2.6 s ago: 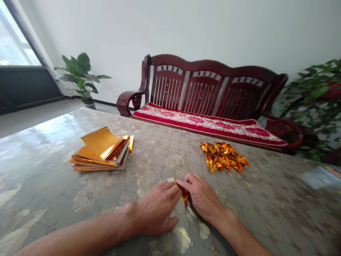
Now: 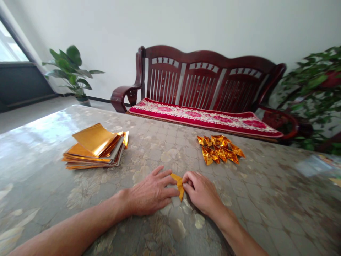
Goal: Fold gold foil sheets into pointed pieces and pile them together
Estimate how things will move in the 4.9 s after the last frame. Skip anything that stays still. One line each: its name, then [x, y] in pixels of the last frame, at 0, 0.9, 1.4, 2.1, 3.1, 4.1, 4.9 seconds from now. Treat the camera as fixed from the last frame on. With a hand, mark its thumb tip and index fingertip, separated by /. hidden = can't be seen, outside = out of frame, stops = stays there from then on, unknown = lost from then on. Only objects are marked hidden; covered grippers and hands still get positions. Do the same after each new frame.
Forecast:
left hand: [173, 199]/[181, 197] [171, 188]/[179, 180] [169, 187]/[177, 185] [172, 186]/[184, 181] [176, 187]/[177, 187] [175, 180]/[172, 182] [174, 189]/[175, 188]
right hand: [187, 184]/[185, 184] [185, 195]/[180, 183] [183, 196]/[181, 181] [188, 189]/[183, 176] [187, 189]/[183, 191] [190, 185]/[188, 188] [185, 187]/[183, 188]

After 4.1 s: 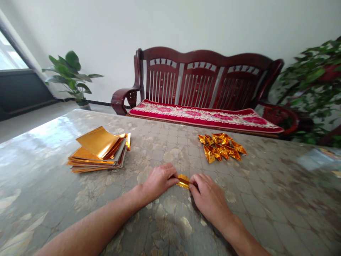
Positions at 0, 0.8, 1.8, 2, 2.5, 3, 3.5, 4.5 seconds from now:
left hand: [178, 179]/[176, 181] [178, 188]/[179, 187] [174, 186]/[175, 186] [175, 187]/[175, 185] [177, 184]/[176, 184] [178, 182]/[175, 187] [173, 178]/[174, 185] [170, 179]/[169, 185]
right hand: [193, 183]/[192, 186] [189, 185]/[187, 186] [191, 186]/[188, 186] [192, 187]/[188, 188] [192, 185]/[191, 191] [187, 182]/[185, 181] [190, 180]/[186, 185] [189, 181]/[182, 182]

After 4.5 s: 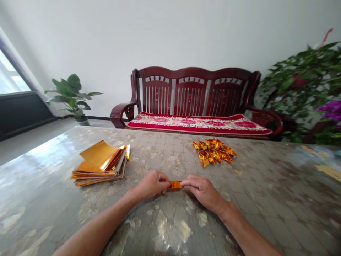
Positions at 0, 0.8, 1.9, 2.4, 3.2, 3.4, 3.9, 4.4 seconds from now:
folded gold foil sheet: [175, 186] [177, 187] [175, 190] [177, 197] [178, 202] [179, 201] [178, 201] [177, 198]
left hand: [168, 184]/[168, 191] [176, 189]/[175, 193] [181, 182]/[177, 190] [181, 187]/[177, 197] [178, 184]/[174, 192] [176, 184]/[174, 192] [175, 182]/[174, 190] [174, 180]/[172, 188]
right hand: [185, 185]/[179, 187] [181, 185]/[179, 177] [181, 179]/[182, 186] [181, 183]/[184, 188] [180, 186]/[181, 191] stops

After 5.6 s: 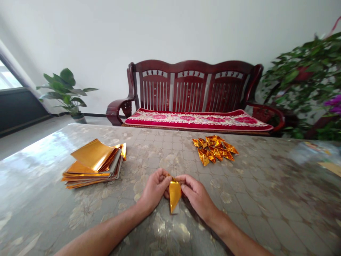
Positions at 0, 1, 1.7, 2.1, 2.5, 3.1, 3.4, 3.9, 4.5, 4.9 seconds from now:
folded gold foil sheet: [174, 194] [173, 180] [177, 178] [183, 177] [184, 180] [182, 183] [179, 183] [177, 185] stops
left hand: [174, 175]/[169, 180] [177, 191]/[176, 176] [180, 189]/[176, 173] [180, 193]/[176, 173] [174, 190]/[175, 178] [173, 192]/[172, 182] [166, 188]/[168, 189] [164, 186]/[167, 188] [164, 184]/[167, 184] [164, 184]/[171, 186]
right hand: [183, 186]/[175, 183] [176, 190]/[170, 187] [178, 188]/[181, 167] [179, 186]/[181, 171] [178, 188]/[182, 168] [179, 191]/[179, 170] [192, 181]/[186, 168] [192, 184]/[183, 178] [190, 186]/[182, 184] [191, 186]/[180, 182]

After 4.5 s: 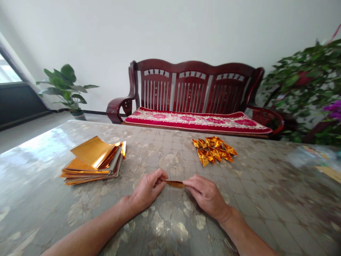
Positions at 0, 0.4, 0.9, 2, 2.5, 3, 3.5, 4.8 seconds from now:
folded gold foil sheet: [175, 184] [176, 185] [176, 185] [175, 190] [176, 191] [176, 191] [176, 191] [175, 188]
left hand: [163, 183]/[166, 183] [163, 183]/[170, 185] [163, 182]/[168, 186] [170, 191]/[173, 193] [171, 191]/[177, 194] [173, 193]/[174, 197] [175, 194]/[173, 199] [175, 188]/[177, 192]
right hand: [189, 186]/[182, 183] [190, 186]/[179, 181] [186, 189]/[179, 190] [184, 193]/[178, 194] [183, 193]/[178, 195] [181, 194]/[177, 196] [180, 193]/[176, 195] [182, 191]/[174, 188]

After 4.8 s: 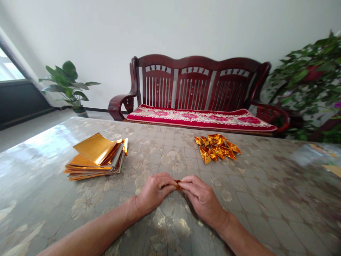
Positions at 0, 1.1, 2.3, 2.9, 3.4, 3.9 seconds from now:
left hand: [177, 185]/[179, 189] [176, 190]/[176, 186] [172, 181]/[171, 180] [171, 180]/[171, 183] [173, 184]/[177, 186] [172, 182]/[176, 183]
right hand: [184, 188]/[176, 185] [187, 187]/[181, 179] [190, 186]/[179, 183] [184, 188]/[176, 188] stops

